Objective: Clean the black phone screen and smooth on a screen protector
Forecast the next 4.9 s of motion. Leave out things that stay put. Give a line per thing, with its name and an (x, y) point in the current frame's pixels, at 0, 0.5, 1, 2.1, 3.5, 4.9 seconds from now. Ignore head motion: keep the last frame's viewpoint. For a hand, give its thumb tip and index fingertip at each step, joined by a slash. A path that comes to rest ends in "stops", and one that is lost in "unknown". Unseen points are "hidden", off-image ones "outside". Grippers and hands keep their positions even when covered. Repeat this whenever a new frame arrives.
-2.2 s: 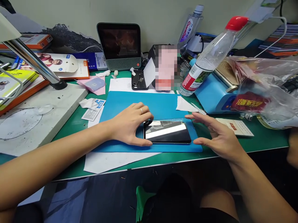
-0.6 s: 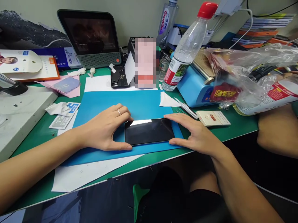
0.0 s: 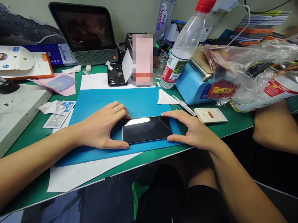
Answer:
white cleaning wipe: (166, 98) (166, 98) (166, 98) (166, 98) (166, 98) (134, 115)
right hand: (167, 137)/(162, 114) (166, 138)/(160, 113) (165, 137)/(159, 114) (166, 138)/(160, 114) (166, 138)/(160, 116) (134, 119)/(131, 123)

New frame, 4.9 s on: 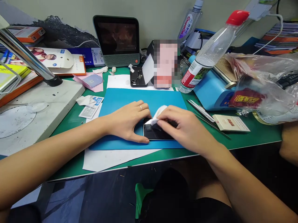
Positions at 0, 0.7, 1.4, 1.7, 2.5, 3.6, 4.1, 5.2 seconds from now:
white cleaning wipe: (157, 115) (157, 125) (189, 128) (189, 125) (179, 130) (177, 118) (180, 119) (157, 120)
right hand: (159, 118)/(155, 122) (158, 125)/(157, 131) (193, 129)/(186, 130) (194, 125)/(188, 124) (181, 145)/(177, 132) (184, 126)/(176, 123) (182, 129)/(176, 124) (158, 131)/(154, 125)

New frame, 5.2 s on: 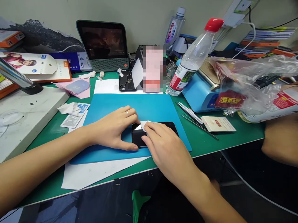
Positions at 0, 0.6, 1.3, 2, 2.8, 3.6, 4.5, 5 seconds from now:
white cleaning wipe: (145, 126) (164, 141) (171, 149) (171, 148) (181, 150) (175, 131) (172, 127) (169, 125)
right hand: (146, 137)/(143, 130) (158, 160)/(159, 142) (174, 162)/(172, 146) (160, 169)/(167, 144) (178, 163)/(178, 144) (170, 145)/(170, 132) (163, 142)/(166, 126) (158, 141)/(162, 123)

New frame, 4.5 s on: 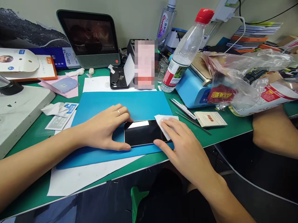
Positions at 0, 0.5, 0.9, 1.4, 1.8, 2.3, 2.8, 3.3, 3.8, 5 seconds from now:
white cleaning wipe: (165, 123) (162, 121) (143, 122) (148, 133) (169, 127) (169, 129) (168, 126) (169, 129) (170, 128) (153, 132)
left hand: (132, 147)/(133, 125) (132, 147)/(132, 125) (130, 155)/(138, 111) (131, 155)/(138, 119) (132, 148)/(131, 125) (132, 148)/(132, 126) (132, 147)/(132, 127) (132, 147)/(130, 128) (133, 147)/(131, 127) (132, 153)/(141, 117)
right hand: (156, 139)/(159, 123) (151, 138)/(155, 120) (125, 159)/(135, 124) (134, 177)/(139, 140) (158, 153)/(160, 127) (153, 161)/(162, 129) (153, 150)/(165, 122) (155, 157)/(167, 128) (156, 151)/(167, 124) (140, 175)/(143, 138)

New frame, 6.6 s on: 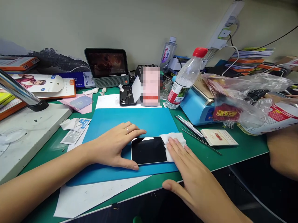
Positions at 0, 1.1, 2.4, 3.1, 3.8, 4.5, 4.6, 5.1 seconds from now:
white cleaning wipe: (173, 143) (175, 150) (157, 124) stops
left hand: (139, 172)/(147, 134) (139, 174)/(145, 139) (136, 167)/(129, 140) (135, 169)/(127, 140) (136, 169)/(129, 141) (140, 169)/(132, 142) stops
right hand: (162, 180)/(165, 143) (181, 163)/(170, 157) (136, 138)/(131, 140) (135, 136)/(131, 140) (136, 136)/(133, 141) (133, 139)/(136, 143) stops

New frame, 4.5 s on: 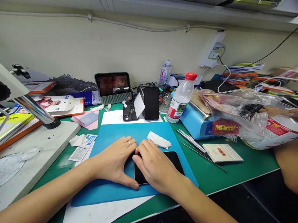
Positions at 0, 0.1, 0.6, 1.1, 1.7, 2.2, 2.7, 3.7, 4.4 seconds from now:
clear glass screen protector: (157, 167) (157, 167) (157, 167) (155, 166) (154, 166) (154, 165) (153, 166) (151, 125) (145, 128)
right hand: (135, 155)/(137, 160) (135, 155)/(138, 160) (133, 154)/(138, 159) (134, 187)/(141, 164) (140, 186)/(136, 163) (142, 183)/(136, 162) (143, 182)/(136, 160) (157, 138)/(157, 108) (157, 133)/(157, 114)

